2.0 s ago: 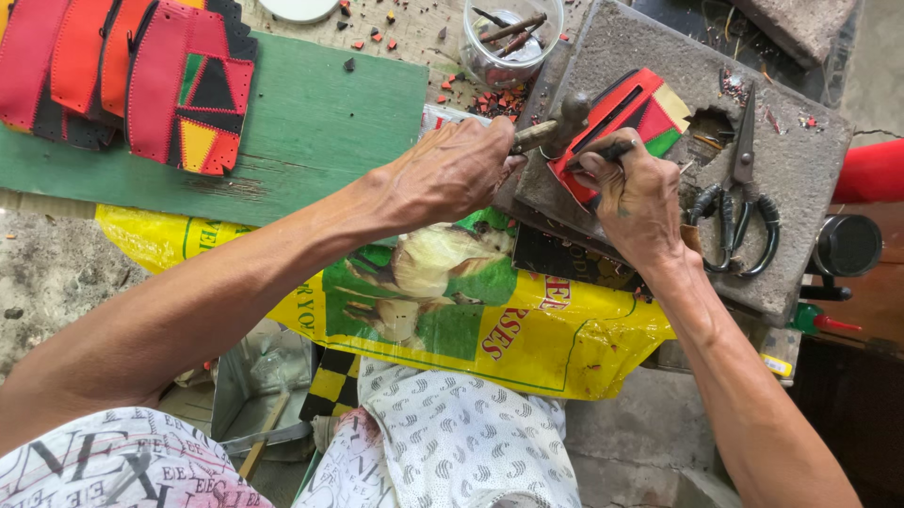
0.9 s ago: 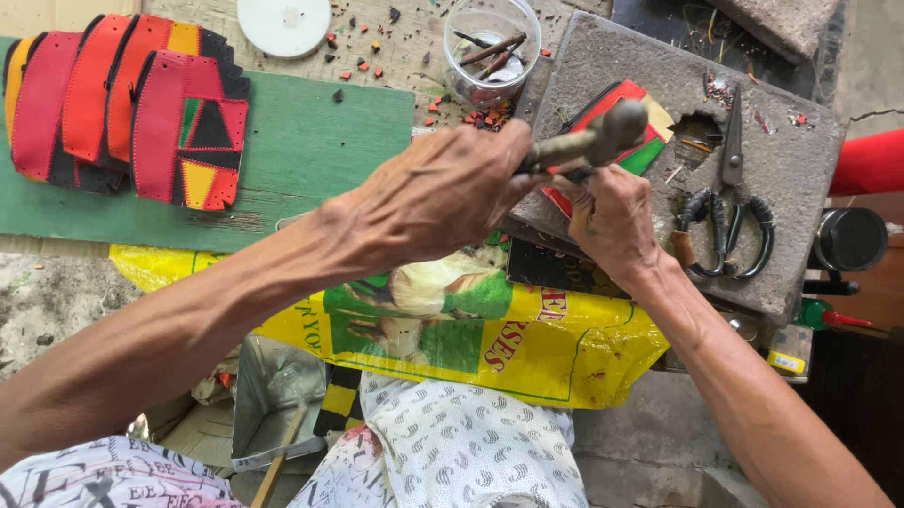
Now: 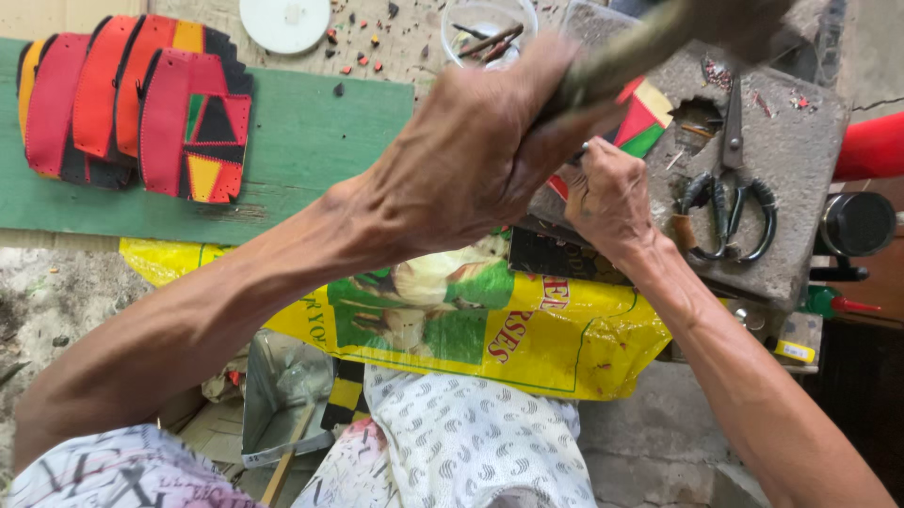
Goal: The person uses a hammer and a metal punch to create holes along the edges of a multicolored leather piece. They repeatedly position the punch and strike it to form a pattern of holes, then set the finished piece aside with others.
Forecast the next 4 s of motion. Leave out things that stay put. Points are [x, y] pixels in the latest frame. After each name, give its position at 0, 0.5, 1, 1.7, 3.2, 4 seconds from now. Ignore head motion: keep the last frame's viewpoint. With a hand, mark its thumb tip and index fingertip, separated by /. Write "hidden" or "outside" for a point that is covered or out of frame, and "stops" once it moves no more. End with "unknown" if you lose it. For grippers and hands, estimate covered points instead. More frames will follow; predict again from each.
ball-peen hammer with wooden handle: [621, 59] [487, 133] [503, 148] [505, 154] [519, 101] [525, 106]
dark metal hole punch: [581, 151] [576, 142] [571, 142] [604, 151] [586, 154] [584, 156]
left hand: [586, 133]/[553, 118] [478, 167]/[460, 161] [496, 190]/[480, 175] [477, 187]/[461, 170] [514, 157]/[500, 134] [531, 150]/[491, 129]
right hand: [560, 165]/[567, 158] [554, 149]/[564, 150] [557, 150]/[560, 152] [598, 144]/[597, 155] [568, 155]/[570, 158] [565, 155]/[572, 159]

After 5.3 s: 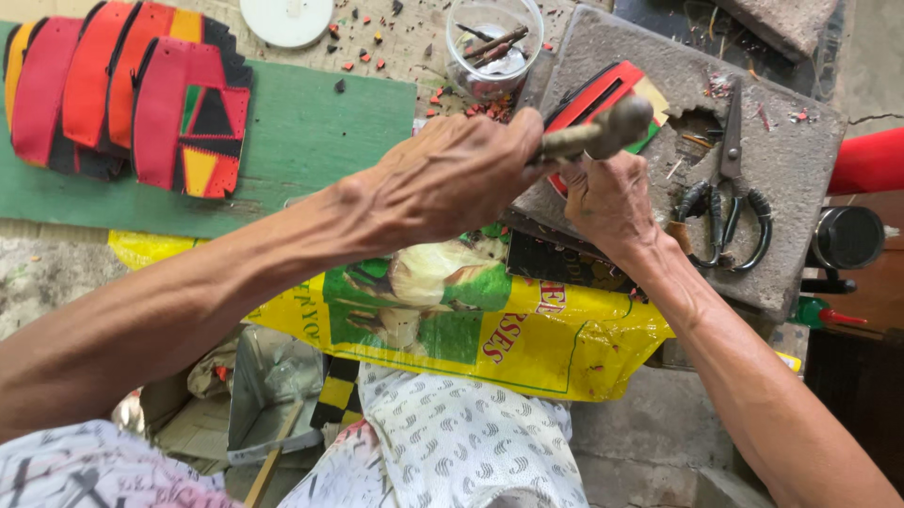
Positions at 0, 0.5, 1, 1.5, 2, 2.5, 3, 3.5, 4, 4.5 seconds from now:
ball-peen hammer with wooden handle: [562, 143] [543, 128] [521, 150] [537, 151] [518, 109] [513, 117] [563, 150] [592, 86] [543, 116] [513, 135]
dark metal hole punch: hidden hidden [606, 139] [611, 165] [593, 162] [590, 163] [585, 161] [581, 158] [581, 158] [593, 147]
left hand: [561, 165]/[523, 147] [533, 162]/[500, 144] [501, 175]/[471, 167] [501, 155]/[486, 156] [511, 136]/[476, 131] [506, 147]/[468, 134] [550, 176]/[517, 157] [567, 136]/[534, 121] [609, 123]/[561, 106] [504, 165]/[467, 164]
right hand: [562, 155]/[556, 144] [558, 161]/[554, 139] [583, 135]/[587, 146] [598, 158]/[599, 159] [577, 160]/[580, 163] [575, 161]/[580, 162] [565, 168]/[566, 154] [560, 165]/[571, 163] [564, 160]/[566, 151] [570, 149]/[572, 147]

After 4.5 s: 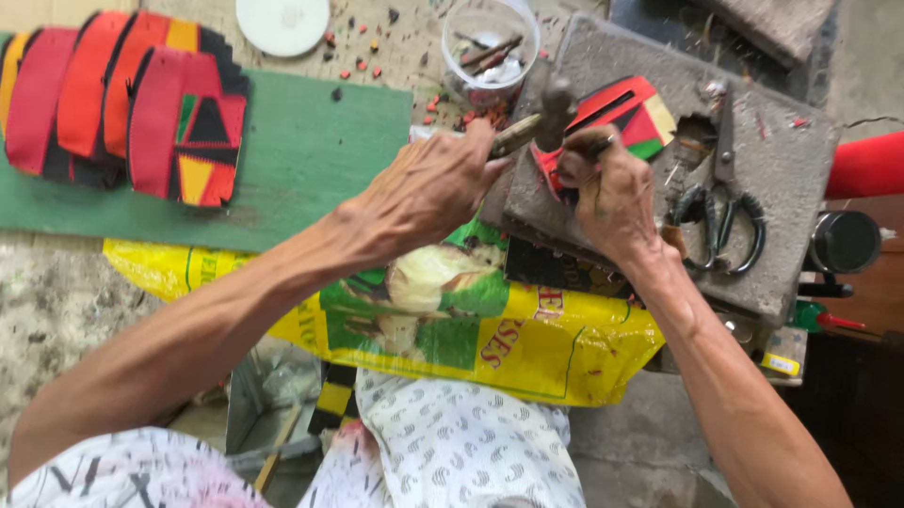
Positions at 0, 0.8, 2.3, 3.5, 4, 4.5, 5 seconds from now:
ball-peen hammer with wooden handle: [513, 135] [512, 162] [524, 161] [581, 158] [635, 102] [634, 58] [523, 153]
dark metal hole punch: [593, 147] [603, 158] [603, 178] [599, 181] [596, 170] [596, 163] [595, 171]
left hand: [504, 165]/[468, 164] [480, 184]/[470, 173] [494, 180]/[481, 169] [554, 188]/[522, 164] [588, 155]/[548, 131] [605, 118]/[604, 99] [510, 171]/[482, 171]
right hand: [570, 149]/[572, 147] [586, 154]/[587, 155] [585, 176]/[592, 175] [574, 174]/[577, 161] [567, 172]/[585, 170] [581, 174]/[587, 165] [577, 171]/[584, 165]

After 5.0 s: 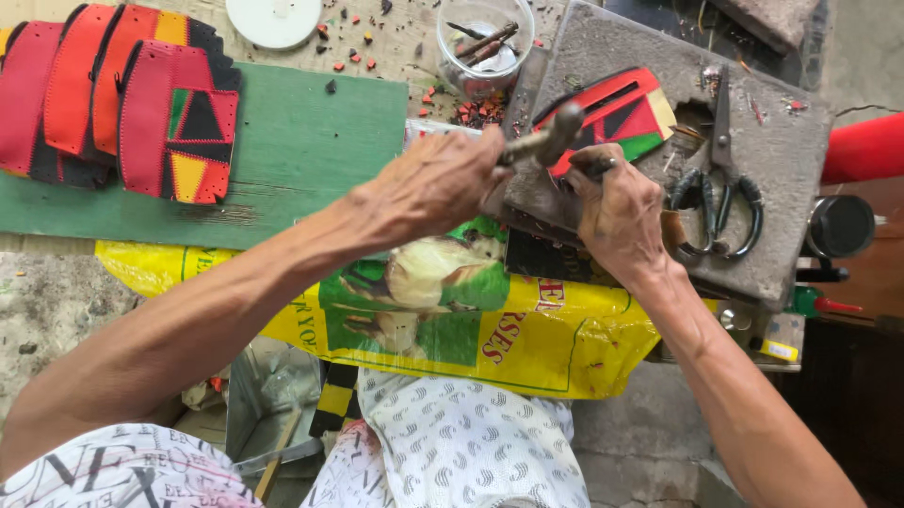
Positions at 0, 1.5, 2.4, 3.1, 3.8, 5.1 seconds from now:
ball-peen hammer with wooden handle: [520, 147] [498, 97] [589, 118] [546, 133] [517, 143] [344, 173]
dark metal hole punch: [593, 164] [602, 139] hidden hidden [592, 145] [631, 156]
left hand: [506, 165]/[477, 165] [492, 129]/[468, 108] [554, 154]/[524, 137] [618, 108]/[596, 79] [472, 178]/[471, 159] [533, 130]/[524, 88]
right hand: [575, 164]/[583, 157] [579, 140]/[591, 144] [573, 152]/[579, 143] [572, 160]/[571, 144] [581, 144]/[590, 152] [615, 158]/[614, 155]

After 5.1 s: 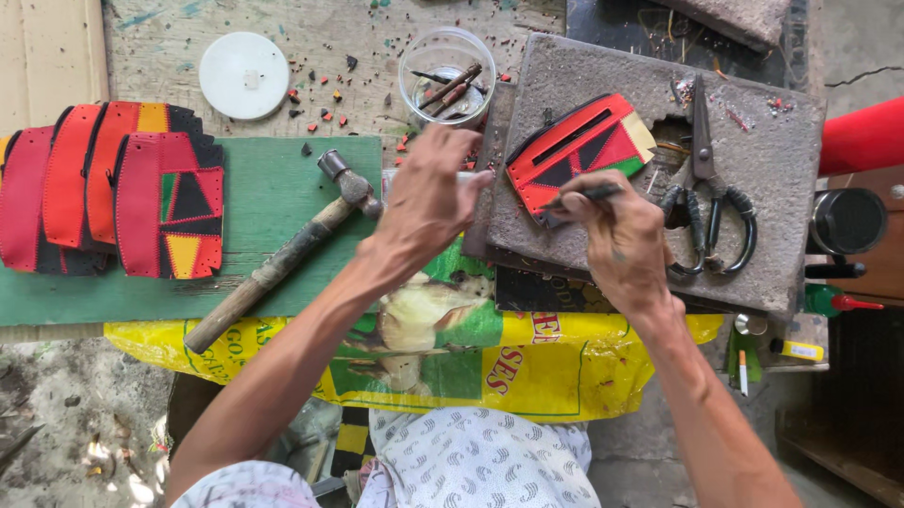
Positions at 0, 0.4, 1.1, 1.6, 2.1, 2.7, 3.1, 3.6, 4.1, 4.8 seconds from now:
ball-peen hammer with wooden handle: [304, 243] [324, 218] [471, 162] [519, 141] [498, 168] [475, 197] [476, 214] [444, 176] [455, 181] [478, 172]
dark metal hole punch: [586, 195] [563, 175] [549, 178] [549, 178] [550, 178] [606, 177] [581, 180] [550, 174] [545, 181] [538, 174]
multicolored patchwork leather piece: [581, 152] [581, 152] [581, 152] [581, 152] [581, 152] [548, 157] [503, 184] stops
left hand: [488, 177]/[473, 137] [339, 237]/[309, 216] [491, 190]/[470, 178] [530, 165]/[504, 165] [492, 193]/[467, 189] [471, 212]/[443, 204] [454, 229]/[451, 218] [458, 196]/[435, 199] [468, 198]/[440, 191] [492, 188]/[456, 173]
right hand: [570, 199]/[571, 195] [552, 178]/[550, 177] [531, 183]/[542, 183] [534, 185]/[537, 176] [532, 182]/[538, 173] [602, 162]/[601, 168] [564, 177]/[565, 177] [535, 177]/[537, 179] [518, 183]/[535, 179] [520, 187]/[527, 177]

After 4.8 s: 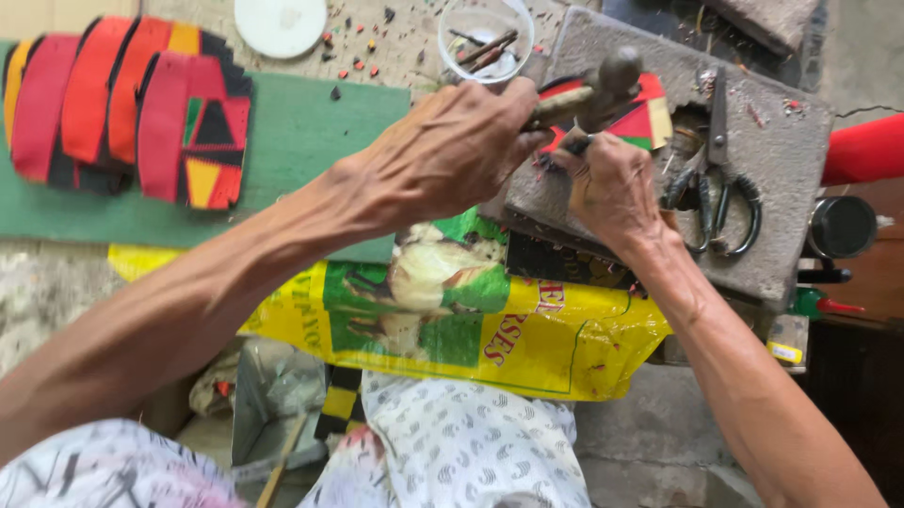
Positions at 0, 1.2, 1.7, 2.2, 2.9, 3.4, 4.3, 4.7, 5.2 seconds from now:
ball-peen hammer with wooden handle: [558, 106] [510, 151] [515, 154] [580, 79] [593, 98] [503, 147] [596, 35] [631, 41] [499, 119]
dark metal hole punch: [576, 144] [603, 145] [602, 152] [587, 145] [586, 143] [602, 137] [587, 144] stops
left hand: [551, 136]/[515, 119] [479, 178]/[470, 163] [477, 183]/[469, 166] [551, 123]/[517, 116] [572, 129]/[540, 108] [470, 180]/[464, 163] [554, 109]/[529, 104] [599, 84]/[574, 69] [476, 154]/[461, 148]
right hand: [555, 155]/[565, 145] [590, 146]/[587, 150] [587, 150]/[584, 153] [566, 145]/[575, 148] [572, 152]/[573, 130] [582, 137]/[587, 147] [576, 144]/[580, 147] [581, 151]/[578, 145] [571, 142]/[582, 141]

